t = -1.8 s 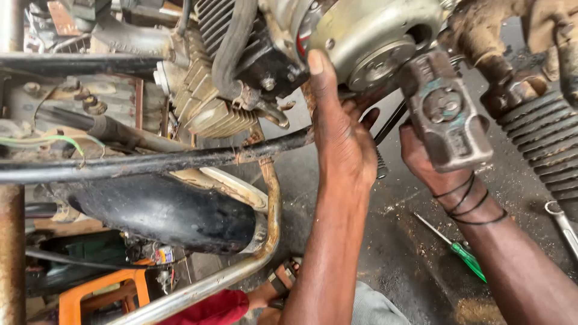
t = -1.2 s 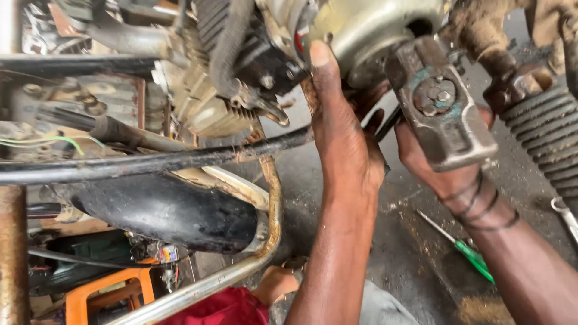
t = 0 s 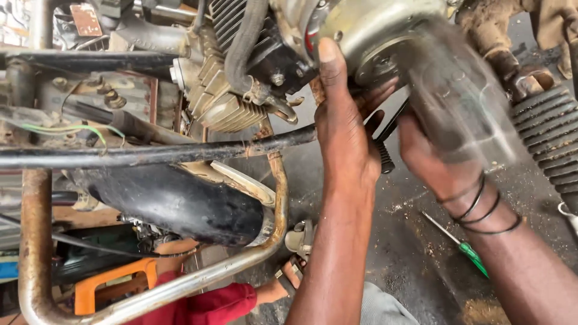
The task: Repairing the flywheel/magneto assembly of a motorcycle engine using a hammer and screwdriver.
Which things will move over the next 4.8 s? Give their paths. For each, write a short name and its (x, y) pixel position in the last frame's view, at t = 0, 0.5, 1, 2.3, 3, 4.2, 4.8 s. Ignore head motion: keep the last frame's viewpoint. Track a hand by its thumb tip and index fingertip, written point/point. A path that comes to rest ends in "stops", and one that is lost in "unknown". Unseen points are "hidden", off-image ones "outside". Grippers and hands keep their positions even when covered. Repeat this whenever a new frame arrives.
steel-headed hammer: (456, 101) (524, 101) (503, 68) (492, 176) (482, 249) (491, 246) (460, 157)
round metal flywheel rotor: (379, 34) (378, 33) (382, 42) (364, 46) (355, 51) (352, 57) (341, 63)
left hand: (328, 60)/(362, 69) (324, 63)/(351, 70) (333, 62)/(346, 71) (318, 55)/(358, 56) (300, 62)/(320, 64) (281, 80)/(317, 69) (284, 82)/(321, 72)
right hand: (408, 121)/(413, 93) (423, 118)/(438, 107) (429, 98)/(456, 87) (461, 195)/(475, 194) (501, 267)/(502, 239) (503, 265)/(506, 243) (432, 171)/(437, 133)

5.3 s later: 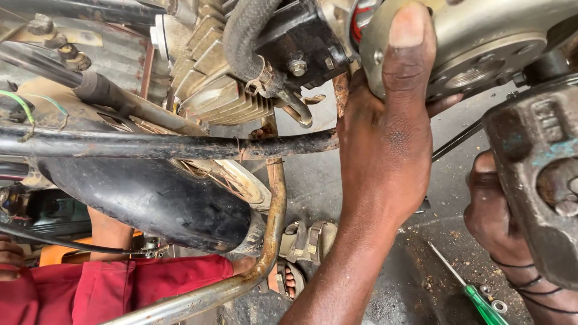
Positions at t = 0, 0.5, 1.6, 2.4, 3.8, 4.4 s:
steel-headed hammer: hidden hidden (555, 167) (566, 118) outside outside
round metal flywheel rotor: (465, 45) (481, 42) (479, 40) (486, 32) (482, 27) (516, 4)
left hand: (409, 47)/(424, 39) (415, 57)/(411, 43) (417, 33)/(427, 23) (429, 32)/(441, 88) (419, 43)/(427, 39) (456, 11)/(397, 32)

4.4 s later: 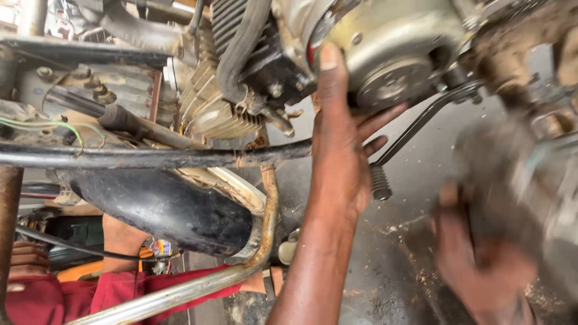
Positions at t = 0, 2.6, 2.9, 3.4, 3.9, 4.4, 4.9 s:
steel-headed hammer: (528, 194) (499, 281) stops
round metal flywheel rotor: (393, 54) (384, 67) (386, 70) (366, 89) (375, 77) (353, 86) (382, 83)
left hand: (328, 73)/(335, 72) (335, 101)/(380, 88) (319, 106)/(367, 91) (302, 116)/(357, 82) (292, 116)/(362, 81) (282, 107)/(357, 83) (305, 112)/(368, 94)
right hand: (449, 225)/(475, 199) (408, 75)/(413, 14) (430, 59)/(425, 30) unknown

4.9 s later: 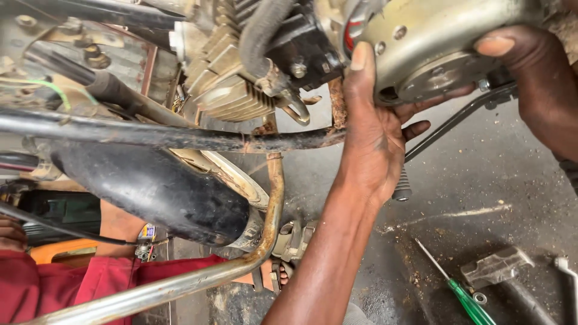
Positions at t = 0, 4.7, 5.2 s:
round metal flywheel rotor: (444, 50) hidden (397, 288)

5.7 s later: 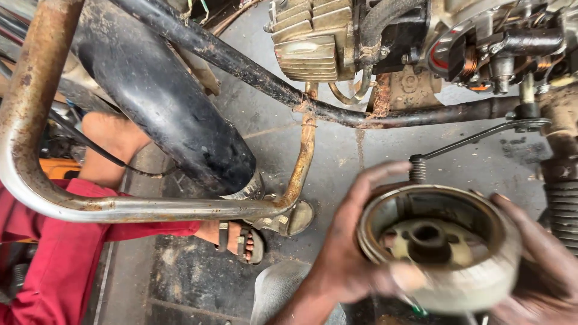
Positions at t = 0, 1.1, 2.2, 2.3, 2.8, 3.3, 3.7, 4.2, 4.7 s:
round metal flywheel rotor: (438, 248) (337, 171) (361, 180) (358, 177) (369, 152) (353, 140) (355, 136) (350, 137) (353, 141)
silver ring spanner: hidden outside (443, 305) (442, 298) (445, 295) (552, 86) (356, 126) (238, 156) (207, 192)
left hand: (424, 278)/(408, 166) (287, 162)/(334, 144) (306, 169)/(355, 148) (309, 166)/(358, 150) (316, 145)/(369, 131) (297, 138)/(355, 119) (303, 135)/(356, 118) (299, 136)/(348, 117) (304, 138)/(351, 121)

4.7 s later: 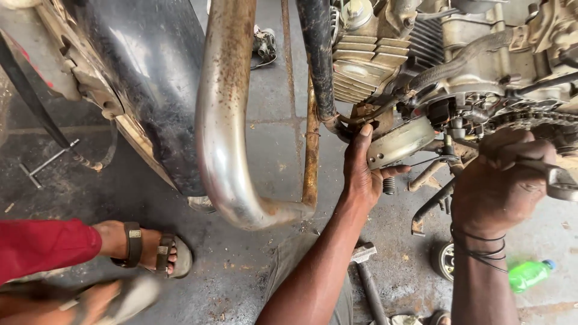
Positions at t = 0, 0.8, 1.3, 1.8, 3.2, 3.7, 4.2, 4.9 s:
round metal flywheel rotor: (400, 143) (407, 139) (400, 138) (401, 140) (367, 159) (372, 160) stops
silver ring spanner: (537, 168) hidden hidden hidden (552, 237) (394, 259) (342, 266) (377, 232)
left hand: (367, 130)/(384, 125) (370, 129)/(387, 125) (365, 126)/(382, 121) (367, 127)/(386, 126) (341, 137)/(356, 134) (354, 136)/(369, 139) (360, 139)/(371, 137) (360, 136)/(368, 136)
right hand: (533, 157)/(502, 173) (505, 170)/(491, 171) unknown

